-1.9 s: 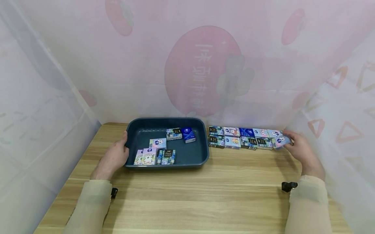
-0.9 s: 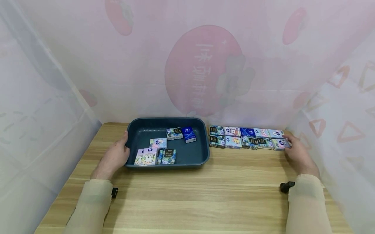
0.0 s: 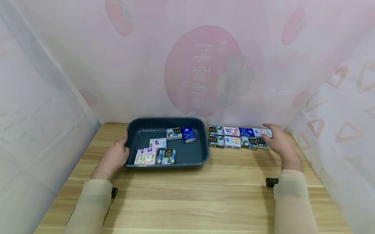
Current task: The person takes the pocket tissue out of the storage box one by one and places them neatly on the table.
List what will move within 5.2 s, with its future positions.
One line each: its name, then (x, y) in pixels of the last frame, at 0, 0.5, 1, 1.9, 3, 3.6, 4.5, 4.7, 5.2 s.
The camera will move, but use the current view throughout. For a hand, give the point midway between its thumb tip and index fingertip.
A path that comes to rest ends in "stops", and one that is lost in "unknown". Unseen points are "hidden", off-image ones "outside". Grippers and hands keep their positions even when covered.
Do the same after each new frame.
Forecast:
black and blue floral tissue pack: (168, 156) (168, 156) (168, 156) (168, 156) (168, 156) (168, 157) (177, 154) (179, 152) (185, 147)
right hand: (257, 129) (235, 128) (212, 130) (178, 141) (160, 153) (159, 151) (171, 148) (174, 146) (182, 141)

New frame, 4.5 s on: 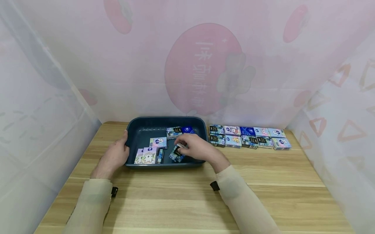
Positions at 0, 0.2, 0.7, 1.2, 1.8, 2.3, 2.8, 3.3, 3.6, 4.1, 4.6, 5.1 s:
black and blue floral tissue pack: (178, 153) (179, 151) (185, 146) (193, 143) (206, 142) (219, 141) (222, 145) (219, 150) stops
right hand: (171, 147) (174, 145) (182, 140) (191, 137) (205, 136) (218, 135) (221, 141) (219, 146) (218, 147) (216, 151) (217, 148) (213, 139)

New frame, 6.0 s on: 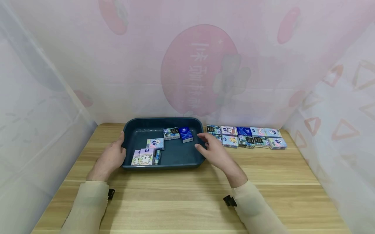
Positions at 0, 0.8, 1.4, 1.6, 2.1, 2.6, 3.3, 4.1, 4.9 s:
dark blue tissue pack: (186, 134) (186, 134) (184, 134) (184, 134) (182, 140) (181, 141) (183, 138) (198, 137) (219, 139)
right hand: (191, 139) (176, 136) (176, 136) (176, 137) (176, 145) (177, 145) (178, 141) (195, 139) (216, 141)

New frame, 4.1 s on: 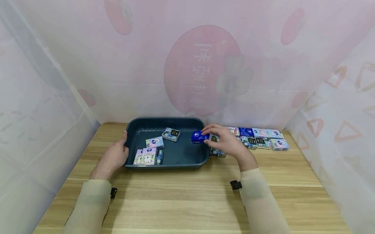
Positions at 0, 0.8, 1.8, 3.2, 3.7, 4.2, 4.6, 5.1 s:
dark blue tissue pack: (200, 137) (221, 139) (235, 148) stops
right hand: (198, 139) (218, 142) (231, 148) (230, 152) (228, 148) (215, 140) (202, 138) (187, 138)

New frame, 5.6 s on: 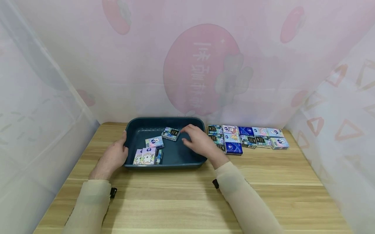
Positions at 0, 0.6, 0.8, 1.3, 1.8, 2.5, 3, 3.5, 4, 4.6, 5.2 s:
black and blue floral tissue pack: (171, 134) (171, 134) (170, 134) (170, 134) (171, 138) (172, 140) (173, 140) (181, 136) (191, 135) (207, 134) (225, 135)
right hand: (176, 136) (168, 133) (166, 134) (165, 138) (168, 142) (168, 143) (169, 141) (176, 138) (186, 136) (202, 135) (219, 136)

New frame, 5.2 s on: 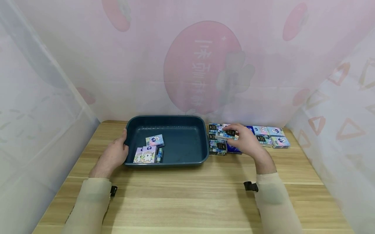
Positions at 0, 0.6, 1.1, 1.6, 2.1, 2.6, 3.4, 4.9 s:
black and blue floral tissue pack: (226, 133) (241, 137) (249, 141) (253, 146) (254, 151) (252, 150) (251, 149) hidden
right hand: (220, 134) (234, 138) (241, 142) (247, 147) (249, 151) (247, 150) (245, 151) (217, 134)

